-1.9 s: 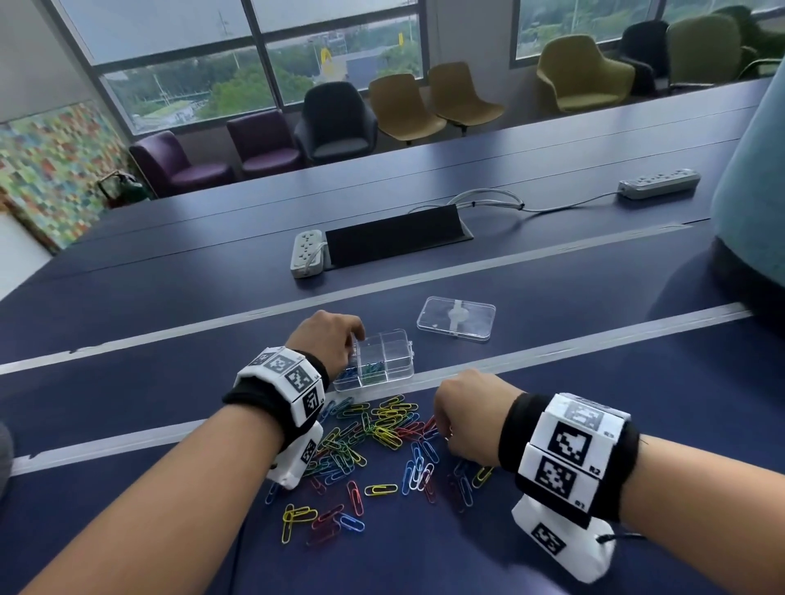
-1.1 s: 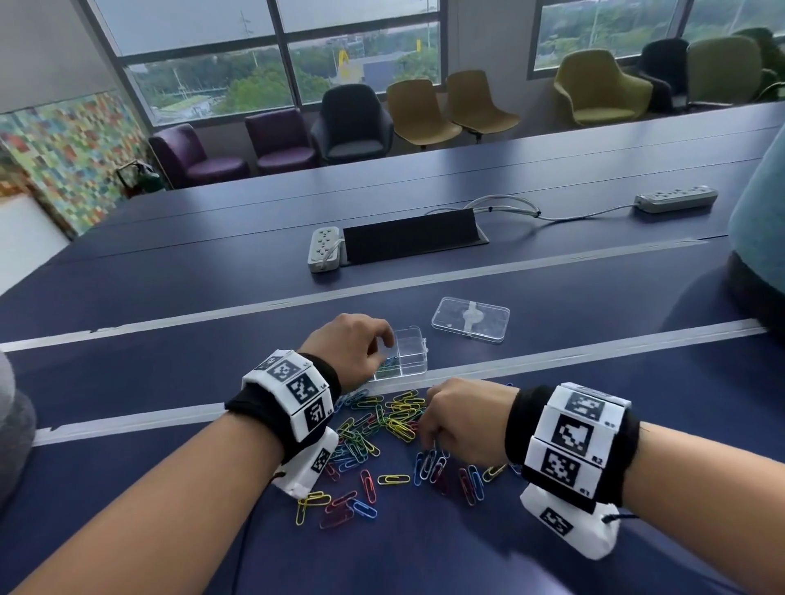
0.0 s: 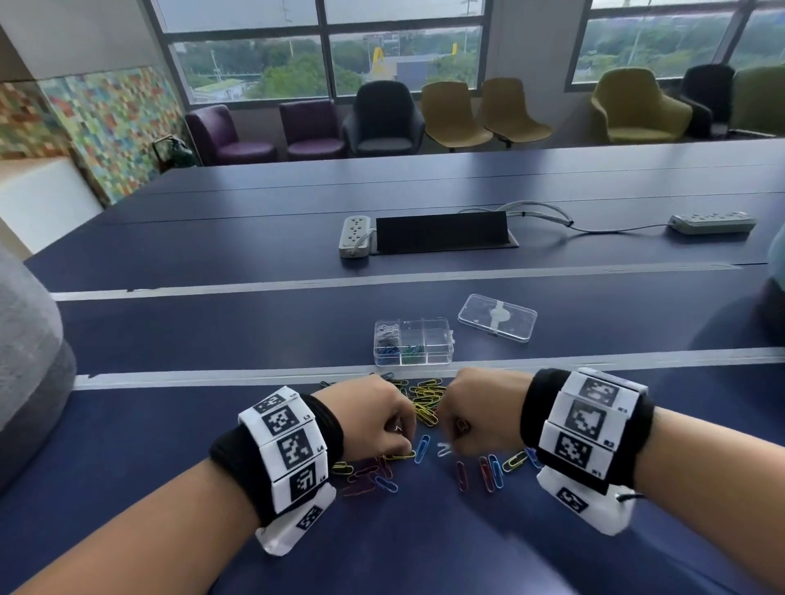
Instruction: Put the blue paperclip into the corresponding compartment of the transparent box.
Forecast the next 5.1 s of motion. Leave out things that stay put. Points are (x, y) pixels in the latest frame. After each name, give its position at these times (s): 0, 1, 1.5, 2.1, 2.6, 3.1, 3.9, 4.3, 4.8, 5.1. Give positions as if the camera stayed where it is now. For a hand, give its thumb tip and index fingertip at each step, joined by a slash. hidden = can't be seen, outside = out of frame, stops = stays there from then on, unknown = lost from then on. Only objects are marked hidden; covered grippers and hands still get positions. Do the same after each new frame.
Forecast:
left hand: (413, 446)/(412, 442) (362, 457)/(365, 446) (363, 456)/(365, 443) (371, 458)/(371, 449) (375, 461)/(374, 454) (360, 451)/(366, 449) (356, 429)/(355, 412) (350, 410)/(361, 396) (327, 410)/(342, 406) (329, 402)/(345, 395)
right hand: (452, 441)/(451, 444) (379, 313)/(376, 318) (385, 313)/(365, 320) (398, 305)/(376, 320) (398, 306)/(383, 319) (387, 353)/(384, 367) (372, 434)/(390, 417) (396, 406)/(373, 402) (366, 390)/(382, 404) (356, 404)/(367, 395)

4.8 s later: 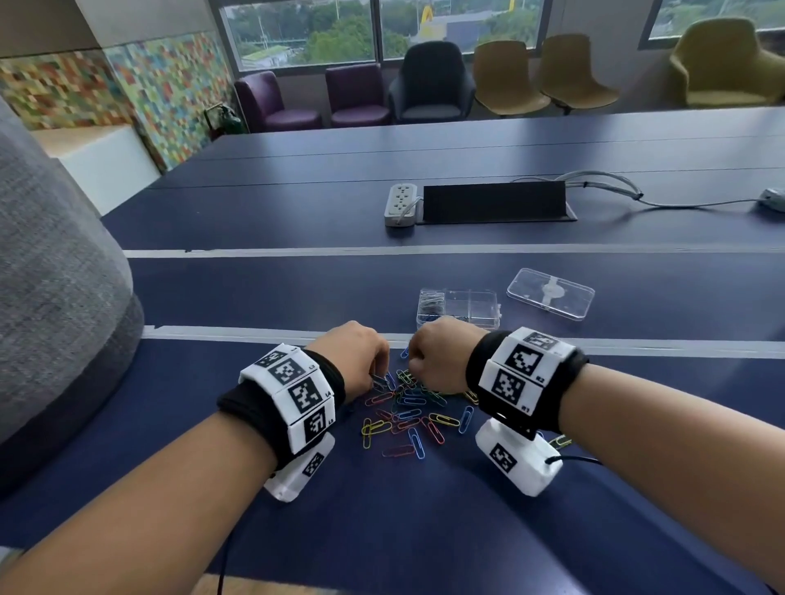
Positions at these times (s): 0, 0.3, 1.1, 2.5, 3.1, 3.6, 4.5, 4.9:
left hand: (372, 373)/(386, 370) (373, 365)/(389, 360) (370, 345)/(377, 354) (362, 337)/(370, 344) (369, 351)/(367, 356) (394, 337)/(372, 354) (403, 399)/(400, 399) (415, 350)/(428, 351)
right hand: (412, 357)/(426, 372) (400, 369)/(410, 362) (425, 339)/(427, 359) (436, 381)/(429, 378) (454, 378)/(439, 384) (438, 351)/(444, 361) (455, 404)/(454, 398) (458, 310)/(454, 319)

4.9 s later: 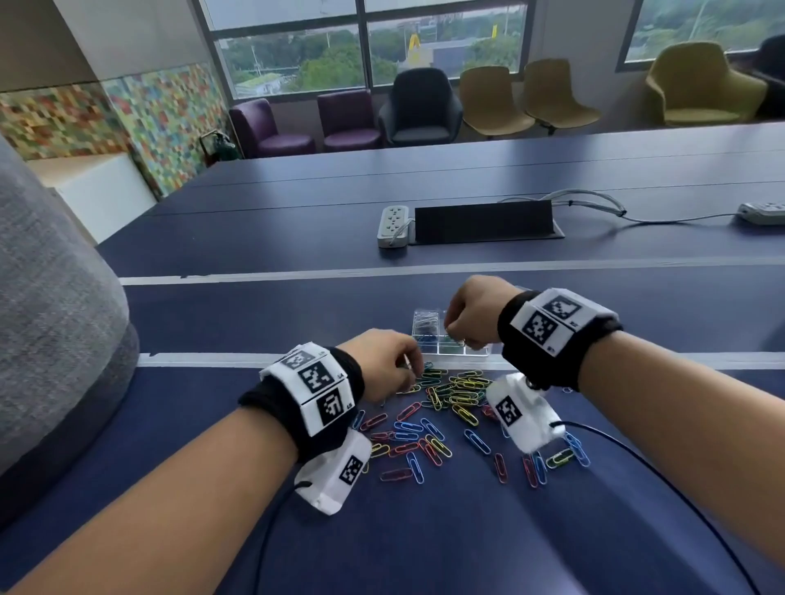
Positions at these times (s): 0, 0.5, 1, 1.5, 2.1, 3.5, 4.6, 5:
left hand: (411, 370)/(423, 371) (431, 312)/(445, 314) (460, 320)/(476, 314) (448, 345)/(443, 348) (417, 399)/(430, 384) (379, 350)/(394, 356) (405, 373)/(405, 377) (410, 335)/(389, 362)
right hand: (451, 330)/(448, 338) (449, 306)/(446, 321) (496, 312)/(471, 308) (506, 358)/(495, 363) (476, 383)/(476, 387) (422, 400)/(436, 398) (421, 407)/(431, 399) (444, 357)/(454, 358)

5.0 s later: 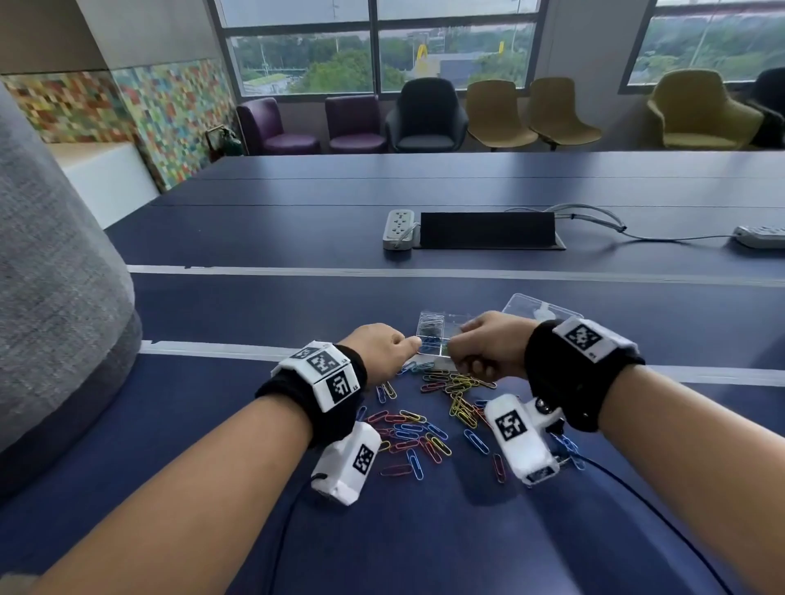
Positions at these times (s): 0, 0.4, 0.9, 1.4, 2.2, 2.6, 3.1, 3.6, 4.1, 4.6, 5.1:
bunch of green paperclips: hidden (467, 340) hidden hidden (469, 358) (470, 367) (455, 346) (455, 346) hidden hidden hidden
left hand: (416, 335)/(394, 360) (404, 355)/(420, 368) (425, 365)/(430, 362) (411, 366)/(408, 367) (407, 368)/(409, 369) (420, 360)/(420, 367) (423, 346)/(419, 360) (422, 352)/(423, 355) (418, 338)/(422, 345) (432, 350)/(427, 350) (427, 343)/(425, 346)
right hand: (448, 357)/(459, 358) (469, 332)/(467, 336) (439, 373)/(437, 368) (454, 361)/(455, 366) (461, 348)/(463, 357) (444, 362)/(440, 368) (465, 318)/(444, 315) (455, 321)/(432, 311) (428, 378)/(425, 368) (445, 327)/(443, 334) (433, 340)/(435, 349)

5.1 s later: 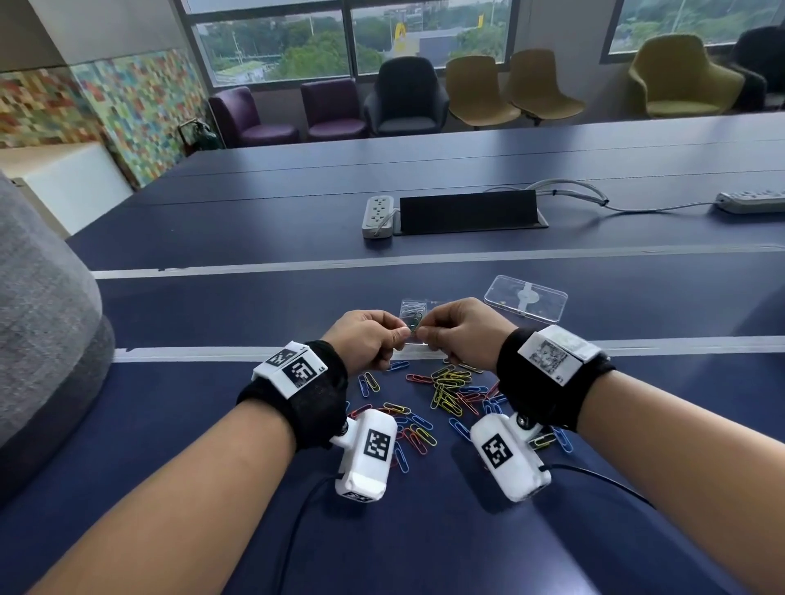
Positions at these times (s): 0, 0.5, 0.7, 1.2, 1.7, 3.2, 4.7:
left hand: (407, 333)/(405, 336) (410, 337)/(406, 345) (409, 335)/(405, 344) (413, 336)/(412, 344) (414, 344)/(412, 344) (424, 340)/(419, 349) (424, 325)/(422, 333)
right hand: (413, 330)/(414, 340) (415, 328)/(419, 339) (422, 319)/(422, 329) (423, 329)/(419, 337) (434, 326)/(416, 329) (441, 309)/(419, 317) (436, 320)/(421, 322)

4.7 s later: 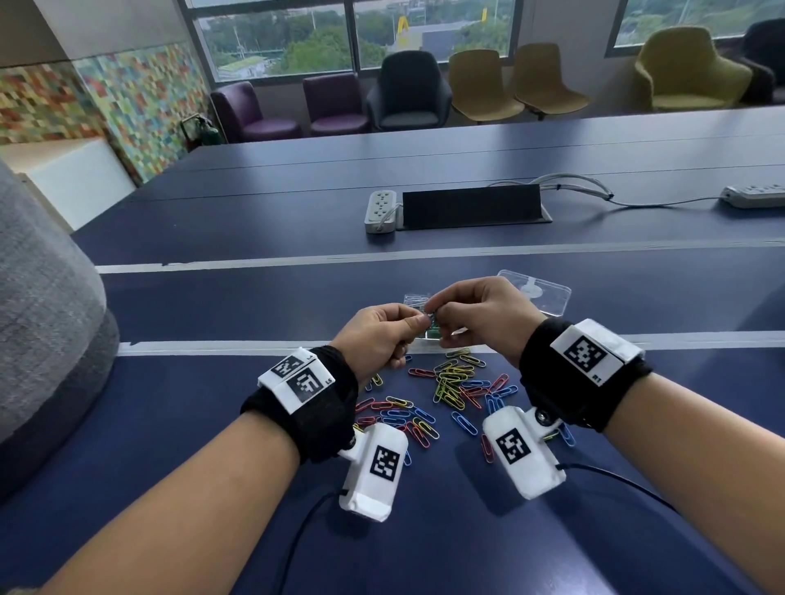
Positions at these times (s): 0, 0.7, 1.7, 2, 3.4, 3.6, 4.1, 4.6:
blue paperclip: (430, 319) (433, 321) (437, 314) (434, 318) (440, 311) (443, 314) (443, 319) (446, 324)
left hand: (427, 318)/(425, 326) (414, 321)/(417, 320) (420, 309)/(425, 313) (426, 312)/(432, 315) (432, 301)/(442, 317) (437, 312)/(440, 320) (430, 322)/(434, 327) (435, 322)/(438, 327)
right hand: (439, 314)/(424, 315) (441, 317)/(432, 314) (448, 312)/(435, 309) (439, 316)/(429, 310) (449, 312)/(442, 302) (450, 307)/(439, 297) (443, 304)/(436, 299) (448, 306)/(444, 301)

